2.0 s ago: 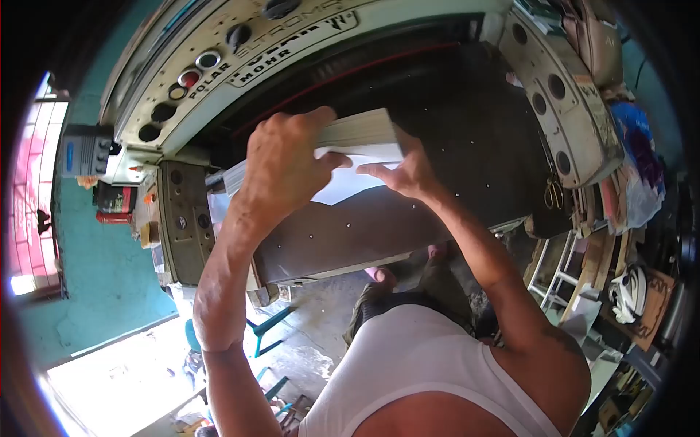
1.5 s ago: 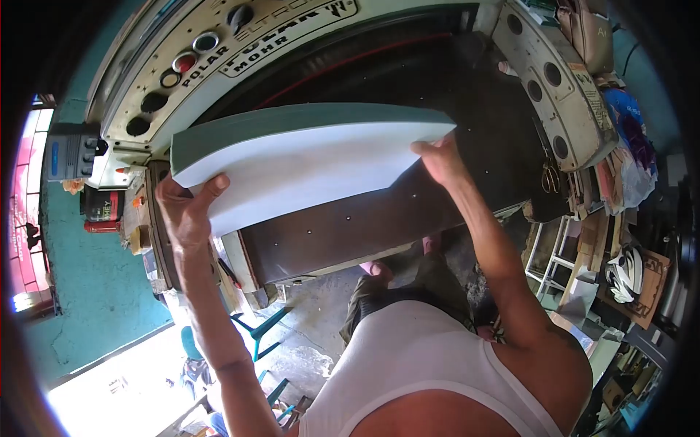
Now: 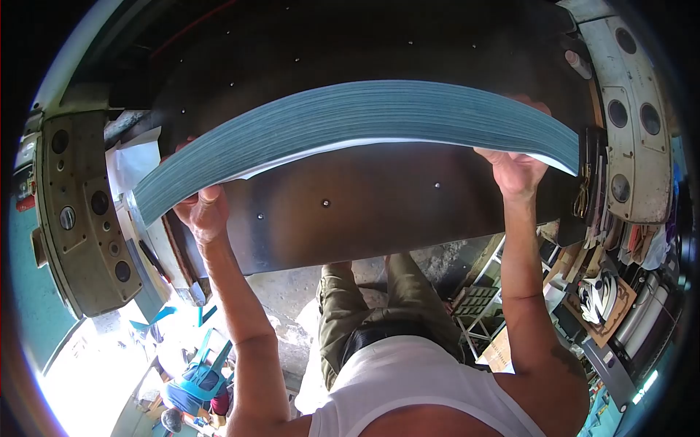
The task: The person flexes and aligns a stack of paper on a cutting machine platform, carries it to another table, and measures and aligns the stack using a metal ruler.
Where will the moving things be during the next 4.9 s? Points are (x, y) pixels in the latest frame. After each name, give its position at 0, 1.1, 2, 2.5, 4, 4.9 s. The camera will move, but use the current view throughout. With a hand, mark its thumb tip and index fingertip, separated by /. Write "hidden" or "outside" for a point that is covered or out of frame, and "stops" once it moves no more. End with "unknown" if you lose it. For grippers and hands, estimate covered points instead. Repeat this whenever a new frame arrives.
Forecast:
thick stack of white paper: (359, 122) (217, 388) (104, 327) (106, 305) (114, 297) (112, 299)
left hand: (207, 192)/(175, 153) (187, 410)/(177, 392) (89, 331)/(92, 319) (90, 308)/(94, 300) (94, 299)/(101, 289) (96, 304)/(100, 291)
right hand: (473, 144)/(502, 109) (375, 398)/(377, 369) (104, 330)/(107, 311) (107, 306)/(113, 286) (118, 298)/(123, 283) (117, 301)/(123, 286)

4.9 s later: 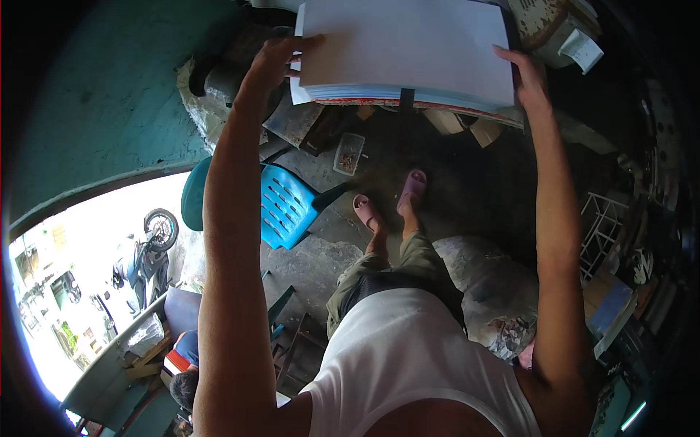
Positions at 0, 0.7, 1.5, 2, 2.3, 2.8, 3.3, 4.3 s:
thick stack of white paper: (405, 46) (417, 51) (412, 44) (400, 44) (399, 46) (398, 47) (402, 44) (429, 35)
left hand: (318, 38)/(318, 41) (314, 36)/(313, 43) (305, 38)/(313, 43) (316, 39)/(316, 41) (319, 41)/(317, 42) (319, 42)/(316, 42) (323, 81)/(292, 26) (340, 83)/(319, 25)
right hand: (495, 47)/(492, 47) (492, 52)/(498, 56) (493, 52)/(492, 50) (497, 50)/(502, 49) (492, 52)/(499, 49) (493, 51)/(500, 49) (493, 55)/(495, 51) (493, 47)/(508, 57)

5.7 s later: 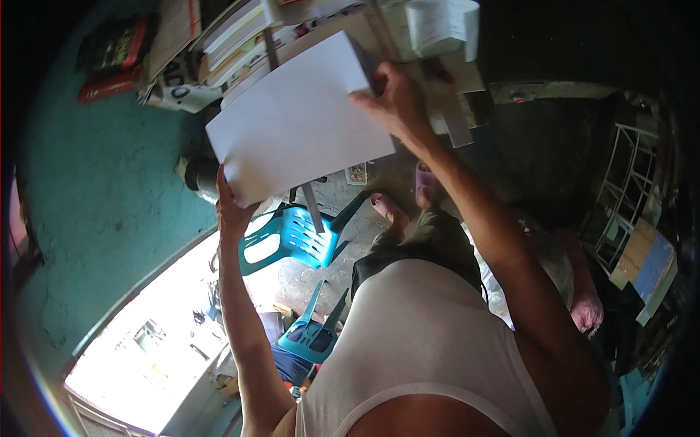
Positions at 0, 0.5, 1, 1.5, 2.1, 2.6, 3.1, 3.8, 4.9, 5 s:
thick stack of white paper: (297, 120) (290, 128) (313, 99) (292, 120) (297, 122) (297, 122) (300, 119) stops
left hand: (263, 196)/(224, 164) (231, 209)/(212, 183) (261, 241)/(228, 242) (276, 214)/(248, 189) (270, 191)/(246, 154) (254, 182)/(247, 156) (254, 182)/(248, 155) (294, 238)/(275, 223) (199, 200)/(211, 172) (209, 212)/(217, 184)
right hand: (354, 95)/(374, 84) (354, 95)/(370, 85) (311, 84)/(349, 43) (251, 88)/(254, 46) (222, 116)/(238, 72) (228, 117)/(238, 81) (239, 109)/(247, 87) (398, 141)/(406, 130) (392, 199)/(407, 174) (381, 221)/(391, 199)

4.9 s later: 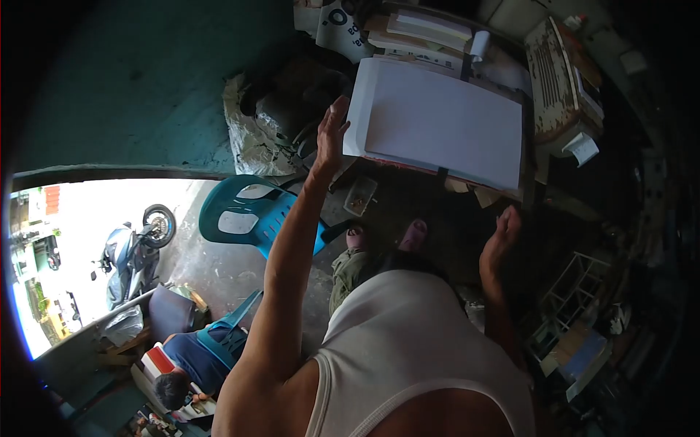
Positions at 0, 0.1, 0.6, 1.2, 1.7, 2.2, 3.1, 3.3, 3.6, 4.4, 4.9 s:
long metal ruler: (441, 178) (441, 178) (441, 178) (441, 178) (441, 178) (440, 191) (447, 193) (446, 193) (467, 187) stops
left hand: (330, 106)/(342, 97) (323, 127)/(335, 113) (364, 171)/(339, 146) (363, 148)/(363, 134) (440, 168)/(452, 155) (439, 197)/(437, 193) (441, 199)/(440, 194) (438, 199)/(437, 194) (476, 215)/(465, 199) (364, 133)/(372, 133) (395, 83)/(386, 94)
right hand: (505, 217)/(511, 207) (493, 229)/(494, 219) (448, 240)/(448, 239) (480, 232)/(472, 230) (449, 209)/(445, 201) (446, 208)/(443, 196) (506, 203)/(509, 190) (529, 191)/(521, 184) (528, 163)/(517, 163) (514, 162)/(507, 161) (511, 125)/(506, 127)

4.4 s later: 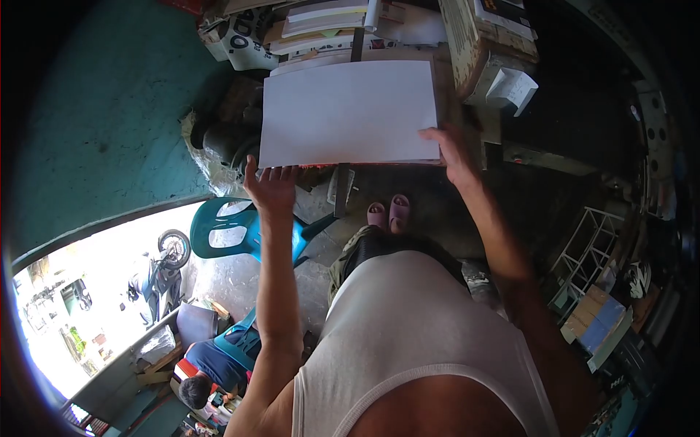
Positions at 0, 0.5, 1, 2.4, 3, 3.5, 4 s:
thick stack of white paper: (350, 113) (355, 111) (368, 148) (563, 105) (562, 106) (561, 107) (585, 142)
left hand: (242, 162)/(268, 150) (275, 97)/(279, 107) (257, 141)/(252, 125) (558, 91)/(552, 74) (559, 97)/(546, 78) (554, 96)/(544, 79) (600, 144)/(586, 124)
right hand: (423, 133)/(421, 132) (411, 91)/(412, 94) (474, 162)/(483, 144) (614, 141)/(622, 134) (612, 136)/(618, 132) (611, 139)/(617, 135) (626, 183)/(630, 174)

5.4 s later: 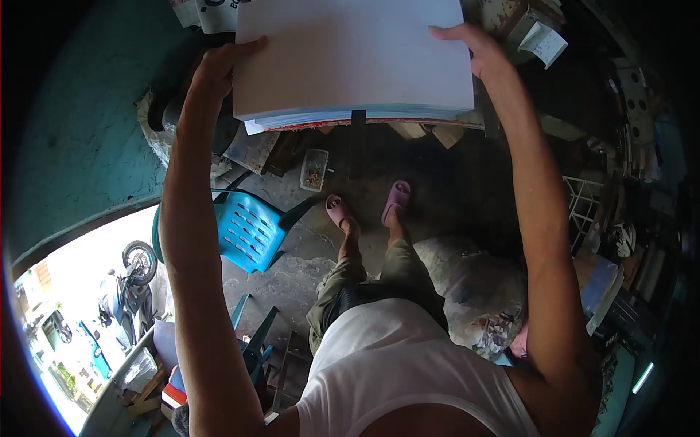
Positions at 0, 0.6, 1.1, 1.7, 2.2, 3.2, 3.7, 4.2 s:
thick stack of white paper: (353, 52) (354, 58) (365, 62) (363, 63) (362, 61) (344, 61) stops
left hand: (261, 41)/(261, 49) (268, 47)/(267, 52) (267, 47)/(263, 52) (266, 48)/(262, 53) (267, 48)/(263, 53) (267, 53)/(271, 53) (271, 54)/(271, 49) (276, 52)/(265, 49)
right hand: (428, 30)/(423, 28) (426, 36)/(420, 34) (440, 35)/(450, 45) (442, 41)/(450, 47) (441, 41)/(450, 40) (446, 40)/(447, 40) stops

